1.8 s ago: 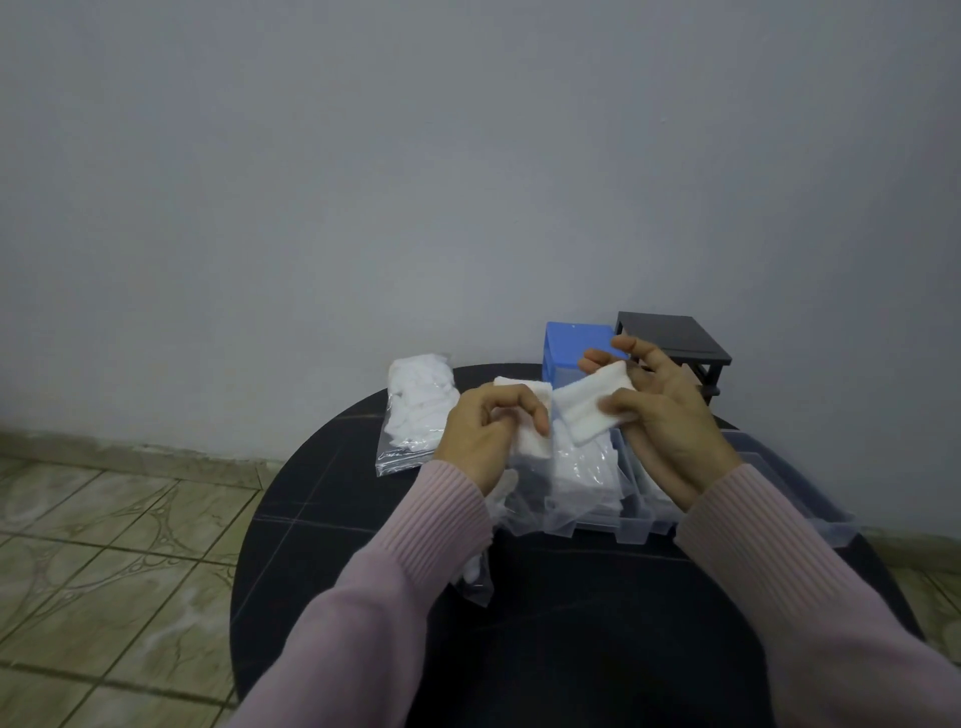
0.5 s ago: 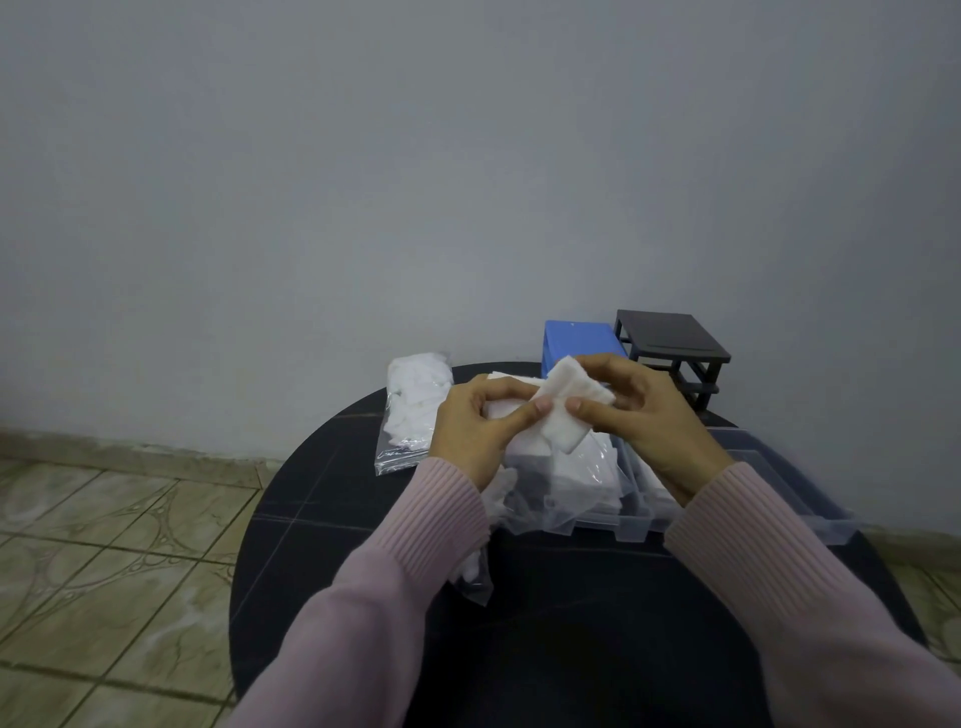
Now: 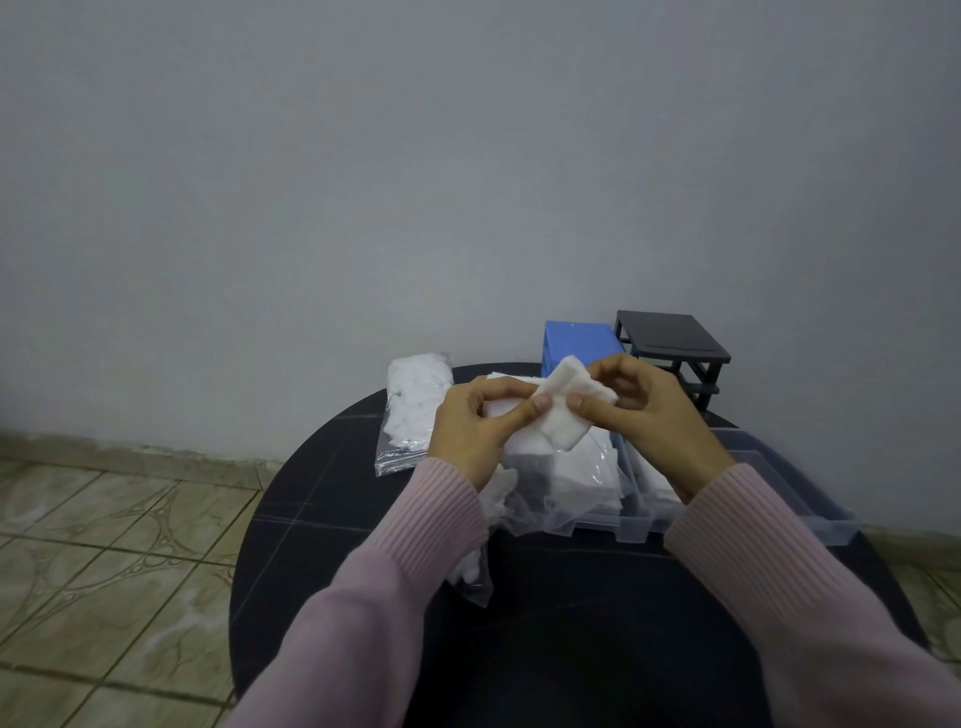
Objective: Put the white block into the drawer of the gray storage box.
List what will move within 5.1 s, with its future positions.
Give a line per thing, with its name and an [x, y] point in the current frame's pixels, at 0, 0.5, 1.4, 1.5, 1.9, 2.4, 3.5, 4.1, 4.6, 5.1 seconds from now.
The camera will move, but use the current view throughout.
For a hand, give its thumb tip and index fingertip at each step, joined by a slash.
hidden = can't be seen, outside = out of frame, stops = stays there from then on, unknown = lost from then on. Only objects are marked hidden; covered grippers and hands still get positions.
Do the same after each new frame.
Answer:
stack of white cotton pads: [518, 416] [516, 410] [509, 418] [499, 418] [512, 429] [538, 430] [533, 402] [586, 400] [717, 419] [777, 472]
single white cotton pad: [569, 402] [572, 399] [586, 397] [595, 387] [556, 427] [544, 426] hidden hidden hidden hidden
left hand: [549, 396]/[552, 393] [555, 395]/[557, 380] [526, 396]/[528, 361] [517, 396]/[498, 354] [535, 419]/[533, 395] [538, 400]/[546, 395] [530, 362]/[530, 363] [577, 427]/[581, 364] [616, 423]/[630, 405] [640, 432]/[664, 419]
right hand: [565, 399]/[574, 385] [562, 391]/[564, 393] [594, 387]/[568, 376] [596, 382]/[581, 364] [547, 422]/[541, 402] [536, 415]/[553, 386] [526, 428]/[532, 391] [581, 418]/[591, 375] [727, 418]/[745, 387] [793, 466]/[806, 456]

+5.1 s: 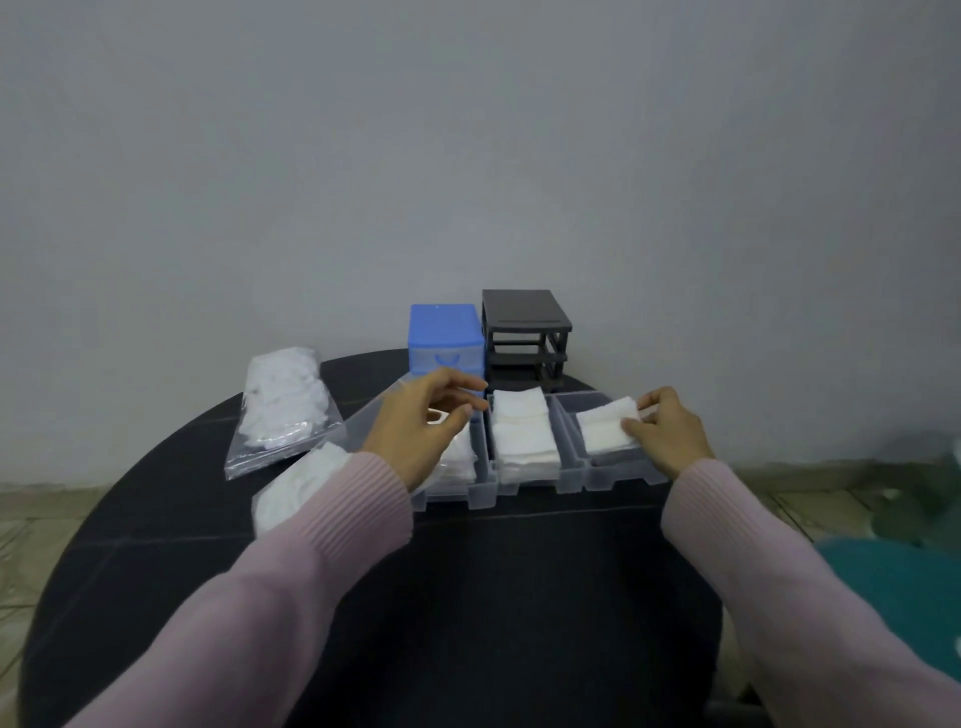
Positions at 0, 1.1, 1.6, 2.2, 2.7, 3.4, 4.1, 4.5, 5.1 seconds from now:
open clear zip bag of cotton pads: [312, 476] [312, 476] [341, 474] [294, 428] [252, 372] [302, 369] [330, 375] [322, 387] [311, 389]
bunch of white cotton pads: hidden hidden hidden hidden hidden hidden hidden [364, 377] [381, 387]
left hand: [472, 403]/[489, 388] [470, 410]/[495, 398] [341, 420]/[340, 402] [291, 411]/[249, 417] [239, 377]/[222, 378] [312, 374]/[310, 343] [344, 371]/[331, 353] [331, 392]/[322, 375] [313, 373]/[317, 361]
right hand: [624, 419]/[635, 409] [568, 414]/[569, 399] [465, 400]/[446, 403] [405, 374]/[407, 383] [392, 366]/[398, 378] [370, 392]/[365, 337] [374, 380]/[367, 348] [355, 390]/[351, 354] [357, 388]/[360, 345]

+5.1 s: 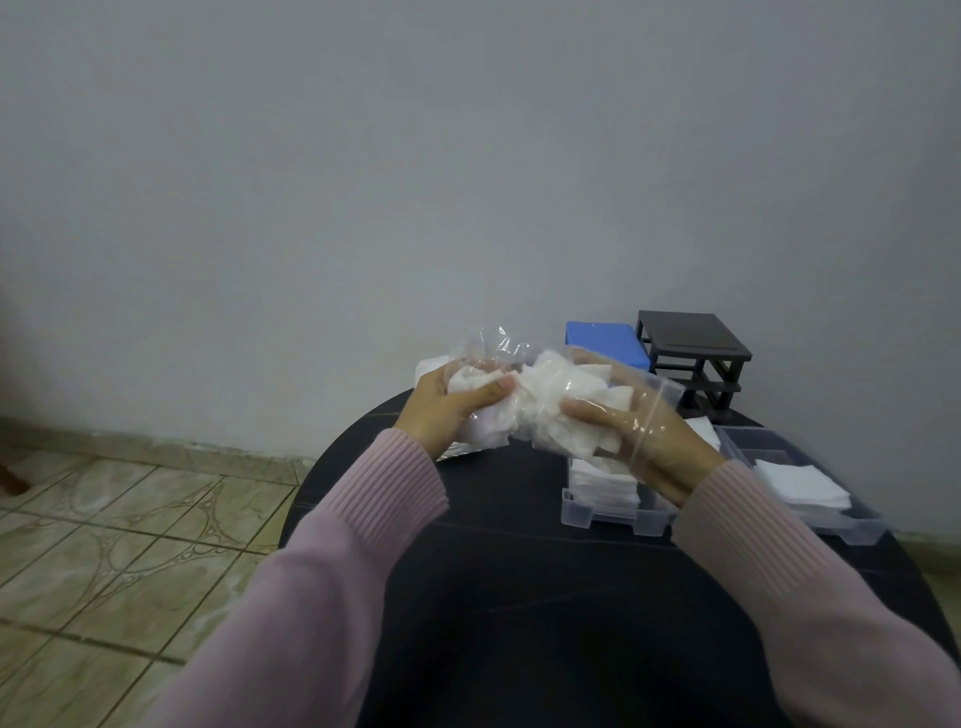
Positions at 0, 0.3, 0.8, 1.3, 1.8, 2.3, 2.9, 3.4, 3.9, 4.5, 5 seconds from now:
open clear zip bag of cotton pads: [526, 398] [526, 412] [522, 408] [523, 423] [512, 469] [511, 464] [521, 469] stops
bunch of white cotton pads: [578, 402] [594, 415] [603, 402] [619, 395] [629, 408] [611, 408] [598, 409] [596, 399] [597, 402] [600, 391] [602, 403]
left hand: [509, 382]/[505, 371] [557, 411]/[522, 385] [536, 395]/[505, 387] [533, 415]/[482, 399] [511, 454]/[446, 435] [500, 429]/[456, 391] [567, 392]/[570, 389] [548, 379]/[528, 366] [555, 366]/[564, 372] [524, 359]/[535, 364] [522, 363]/[539, 365]
right hand: [562, 401]/[554, 359] [562, 415]/[577, 388] [582, 400]/[584, 383] [601, 387]/[604, 364] [610, 400]/[616, 379] [588, 401]/[583, 385] [565, 410]/[564, 403] [578, 384]/[591, 386] [579, 379]/[594, 382] [595, 359]/[612, 366] [590, 371]/[602, 371]

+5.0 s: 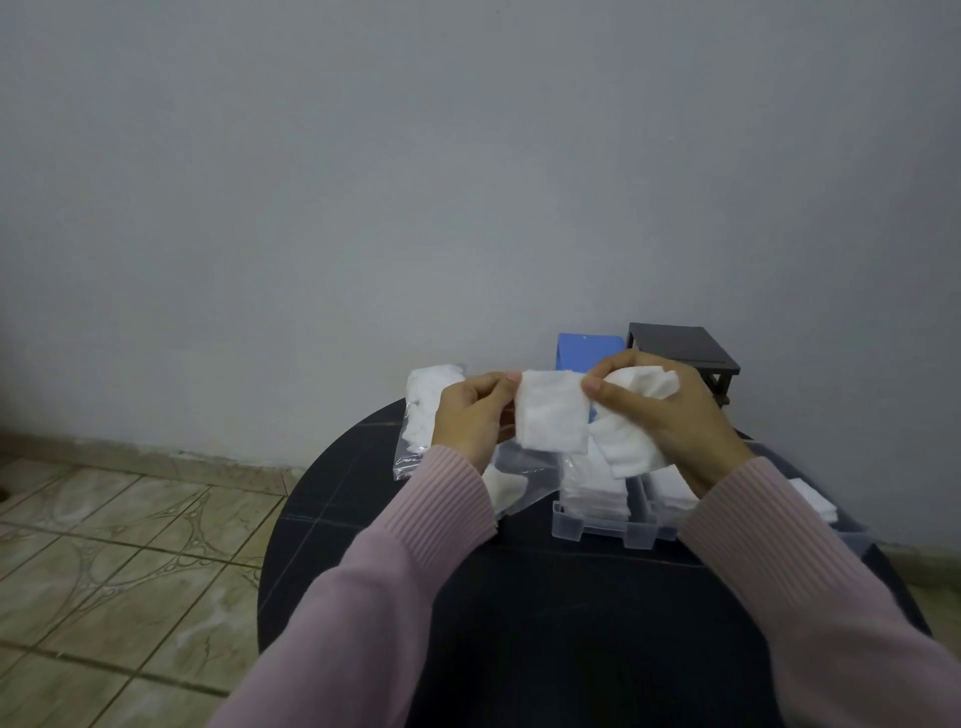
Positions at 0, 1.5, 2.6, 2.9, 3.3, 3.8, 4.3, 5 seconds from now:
bunch of white cotton pads: [592, 416] [617, 399] [571, 394] [591, 375] [572, 404] [577, 408] [569, 407] [571, 386]
left hand: [513, 375]/[530, 377] [489, 404]/[508, 364] [536, 376]/[530, 394] [516, 375]/[508, 387] [542, 394]/[551, 404] [545, 393]/[555, 414] [553, 400]/[561, 398] [508, 413]/[547, 378]
right hand: [580, 384]/[592, 384] [603, 367]/[612, 359] [588, 383]/[614, 371] [623, 352]/[652, 342] [581, 386]/[627, 370] [574, 394]/[619, 375] [582, 366]/[585, 364] [581, 383]/[607, 396]

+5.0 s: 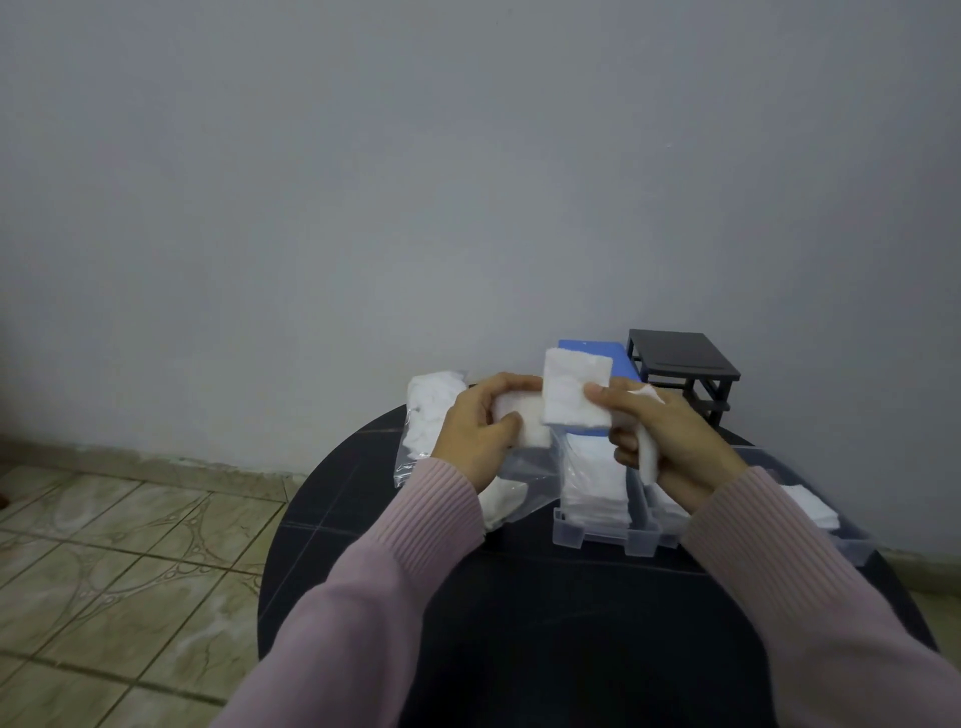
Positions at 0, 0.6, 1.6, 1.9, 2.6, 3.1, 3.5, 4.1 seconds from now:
bunch of white cotton pads: [571, 393] [552, 410] [575, 397] [571, 411] [542, 402] [538, 395] [554, 408] [563, 410]
left hand: [509, 420]/[547, 385] [540, 389]/[562, 375] [579, 383]/[571, 399] [554, 399]/[554, 405] [522, 384]/[521, 390] [504, 369]/[505, 381] [538, 383]/[540, 398] [541, 389]/[546, 404]
right hand: [581, 390]/[607, 403] [553, 407]/[560, 414] [589, 368]/[561, 368] [569, 384]/[561, 383] [545, 407]/[570, 406] [571, 382]/[577, 385] [569, 391]/[571, 398] [572, 390]/[592, 402]

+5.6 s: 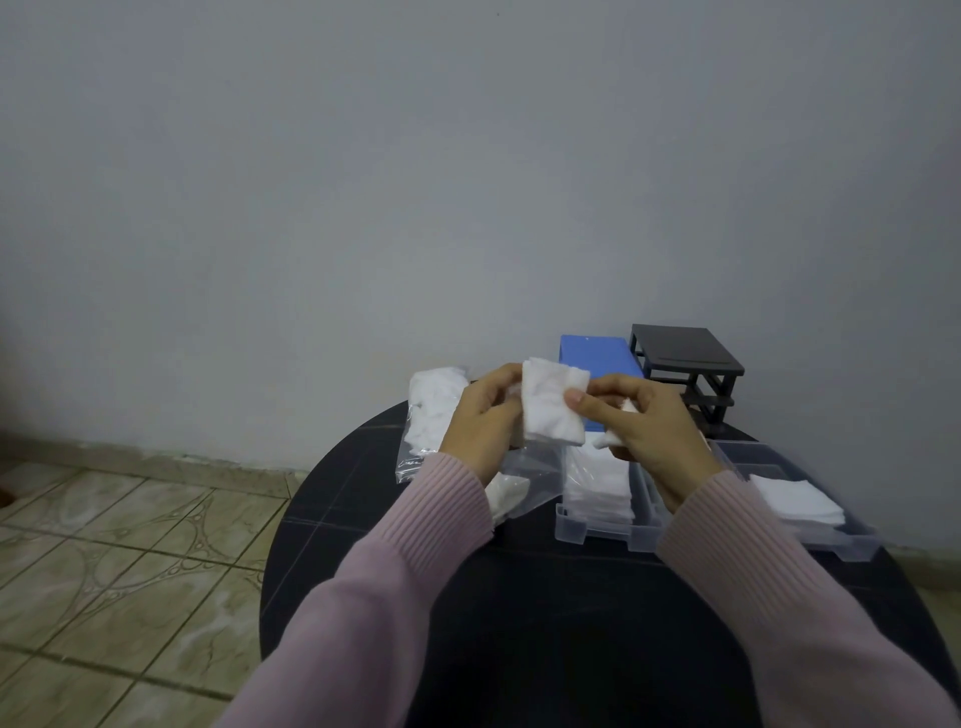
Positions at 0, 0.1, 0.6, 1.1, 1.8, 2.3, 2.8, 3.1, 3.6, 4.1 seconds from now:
bunch of white cotton pads: [553, 402] [554, 403] [517, 400] [551, 402] [563, 409] [563, 387] [563, 404] [563, 402] [528, 404] [444, 436]
left hand: [529, 390]/[557, 375] [530, 376]/[560, 376] [499, 396]/[508, 341] [544, 389]/[557, 386] [552, 375]/[556, 395] [553, 397]/[554, 393] [586, 445]/[574, 386] [583, 404]/[579, 386] [519, 404]/[502, 355] [432, 435]/[431, 432]
right hand: [562, 388]/[570, 395] [562, 389]/[574, 398] [606, 386]/[585, 372] [573, 384]/[577, 374] [581, 385]/[595, 353] [592, 378]/[587, 368] [575, 395]/[592, 383] [573, 398]/[587, 392] [574, 400]/[573, 390] [564, 455]/[567, 447]

